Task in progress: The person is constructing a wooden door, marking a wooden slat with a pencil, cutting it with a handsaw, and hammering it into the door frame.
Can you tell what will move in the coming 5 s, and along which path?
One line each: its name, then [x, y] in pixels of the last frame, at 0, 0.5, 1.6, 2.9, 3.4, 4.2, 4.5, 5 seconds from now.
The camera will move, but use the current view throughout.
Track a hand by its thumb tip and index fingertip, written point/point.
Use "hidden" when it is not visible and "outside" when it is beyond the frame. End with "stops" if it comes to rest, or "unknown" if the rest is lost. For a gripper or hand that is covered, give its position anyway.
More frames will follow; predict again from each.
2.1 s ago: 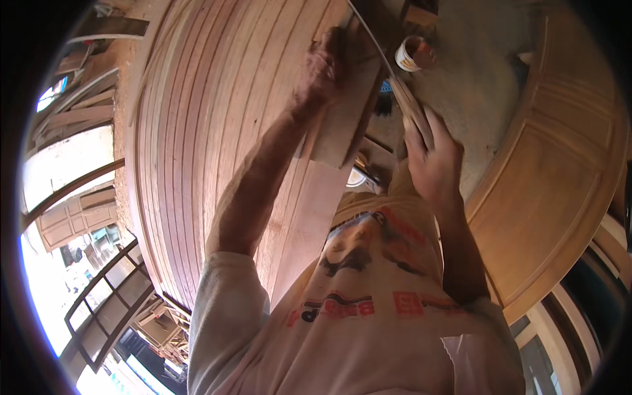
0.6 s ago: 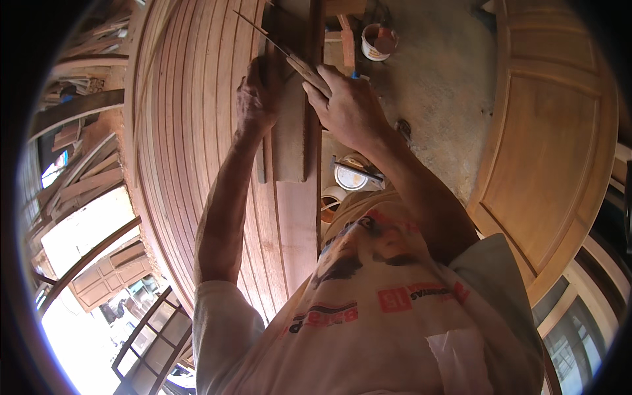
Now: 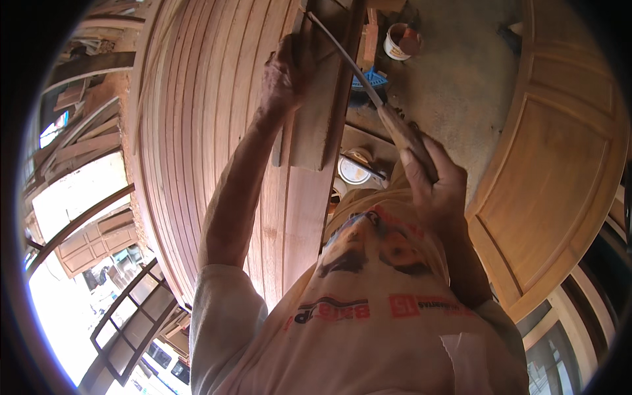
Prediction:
handsaw with wooden handle: [377, 103] outside outside stops
long thin wooden slat: [285, 143] [292, 145] [289, 218] [281, 260] [292, 285] [299, 268] [274, 303] [161, 303]
left hand: [311, 50]/[301, 41] [310, 50]/[297, 37] [315, 76]/[280, 77] [276, 331]/[271, 326] [290, 376]/[279, 371] outside outside unknown
right hand: [407, 150]/[411, 128] [426, 58]/[429, 30] [312, 52]/[292, 48] [310, 65]/[282, 58] [321, 56]/[297, 52] [338, 68]/[307, 54] [337, 72]/[306, 64] [353, 96]/[324, 92]

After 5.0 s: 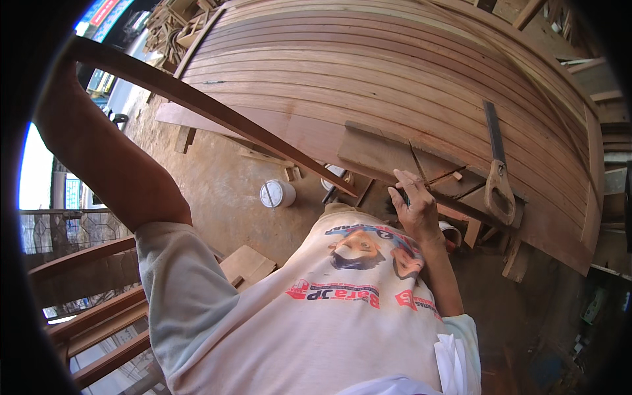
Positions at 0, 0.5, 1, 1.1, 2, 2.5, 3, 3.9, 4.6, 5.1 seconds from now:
handsaw with wooden handle: [498, 163] [498, 163] [499, 161] [501, 163] [497, 139] [451, 70] [431, 70] stops
long thin wooden slat: [275, 67] outside hidden outside [402, 110] [380, 109] [373, 111] [356, 107] [301, 66] [301, 66]
right hand: [393, 190]/[399, 170] [415, 185]/[420, 165] [502, 182]/[509, 167] [503, 182]/[513, 169] [490, 152]/[499, 135] [452, 101]/[464, 90] [400, 108]/[423, 72] [417, 117]/[437, 121] [289, 172]/[295, 155] [218, 227]/[225, 214]

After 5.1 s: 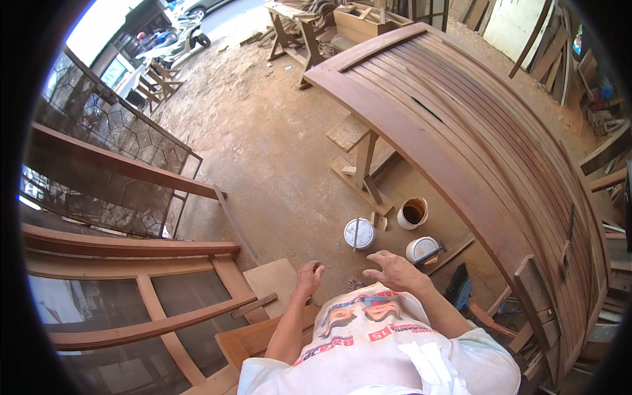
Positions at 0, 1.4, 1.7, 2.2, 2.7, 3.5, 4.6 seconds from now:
long thin wooden slat: [509, 158] [509, 158] [509, 158] [509, 158] [509, 158] [509, 158] [467, 163]
short thin wooden slat: [382, 45] [390, 54] [386, 50] [387, 44] [398, 46] [384, 54] [385, 52]
left hand: [323, 267]/[319, 263] [228, 176]/[230, 180] [230, 131]/[231, 134] [289, 93]/[289, 98] [374, 55]/[383, 52] [384, 61]/[395, 59] [408, 93]/[417, 97]
right hand: [367, 275]/[371, 260] [378, 75]/[389, 75] [372, 78]/[383, 77] [364, 80]/[375, 81] [358, 81]/[369, 81] [343, 85]/[348, 90] [340, 80]/[345, 87]

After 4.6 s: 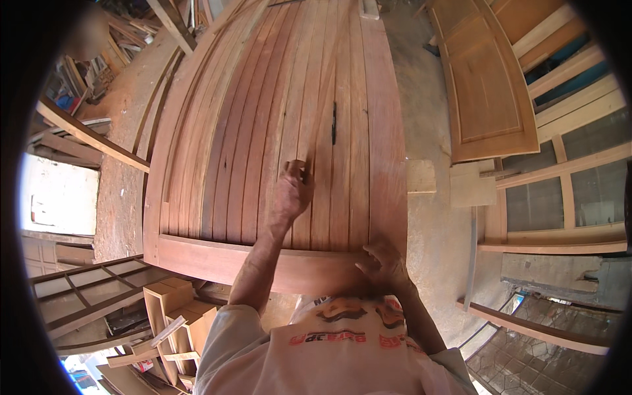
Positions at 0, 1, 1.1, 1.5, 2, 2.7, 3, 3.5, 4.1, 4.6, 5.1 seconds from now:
long thin wooden slat: [324, 89] [370, 168] [369, 172] [366, 172] [367, 174] [367, 170] [367, 162] [369, 172] [369, 178] [367, 174] [311, 111]
left hand: [309, 175]/[303, 165] [367, 240]/[355, 230] [366, 241]/[355, 232] [355, 257]/[353, 245] [356, 258]/[357, 251] [367, 257]/[353, 240] [362, 261]/[337, 241] [352, 269]/[344, 264] [357, 266]/[350, 253] [350, 257]/[347, 247] [322, 252]/[316, 246]
right hand: [360, 263]/[367, 246] [379, 237]/[379, 228] [376, 232]/[376, 222] [354, 221]/[356, 209] [357, 224]/[364, 218] [360, 225]/[366, 221] [362, 226]/[369, 222] [366, 235]/[367, 225] [363, 231]/[367, 225] [359, 225]/[365, 219] [419, 247]/[415, 236]

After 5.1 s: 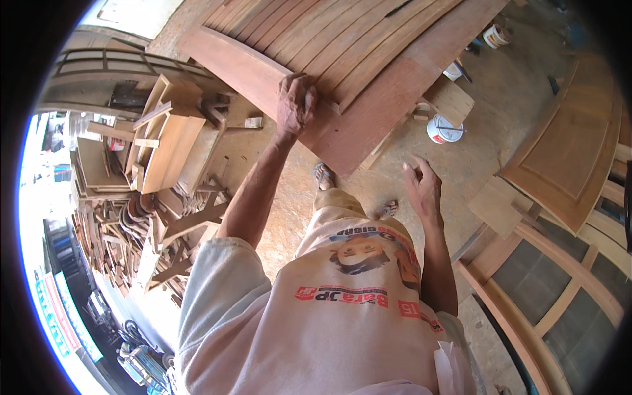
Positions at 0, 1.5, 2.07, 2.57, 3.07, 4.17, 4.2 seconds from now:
left hand: [314, 88]/[313, 79] [465, 41]/[451, 27] [452, 39]/[442, 32] outside outside outside outside
right hand: [406, 163]/[412, 155] [541, 170]/[538, 173] [542, 87]/[538, 87] [541, 41]/[537, 42] [542, 28]/[539, 30] [532, 6]/[530, 9] [532, 5]/[530, 7]

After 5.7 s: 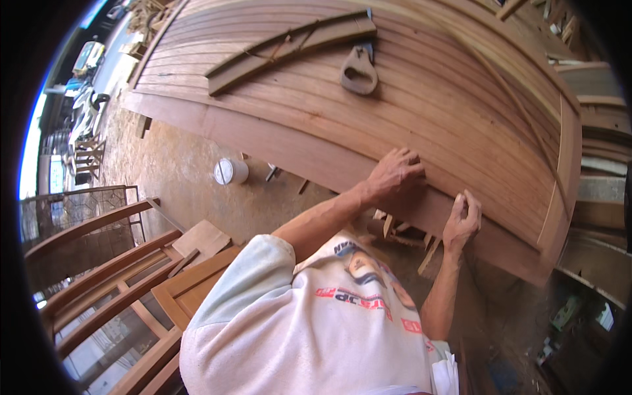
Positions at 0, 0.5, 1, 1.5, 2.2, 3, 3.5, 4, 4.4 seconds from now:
long thin wooden slat: [336, 144] [338, 141] [367, 132] stops
hammer: [272, 173] [272, 173] [272, 173] [272, 173] [288, 164] [286, 164] [284, 166] [334, 278] [444, 311]
left hand: [420, 181]/[419, 173] [421, 185]/[426, 174] [285, 241]/[282, 234] [264, 251]/[262, 248] [251, 244]/[251, 243] [253, 243]/[253, 243] [262, 247]/[261, 247] [279, 224]/[280, 220] [429, 201]/[438, 189]
right hand: [460, 197]/[466, 190] [388, 237]/[393, 227] [330, 234]/[338, 224] [280, 206]/[286, 208] [289, 163]/[300, 164] [288, 163]/[299, 158] [289, 165]/[293, 168] [329, 273]/[332, 274] [425, 309]/[421, 312]

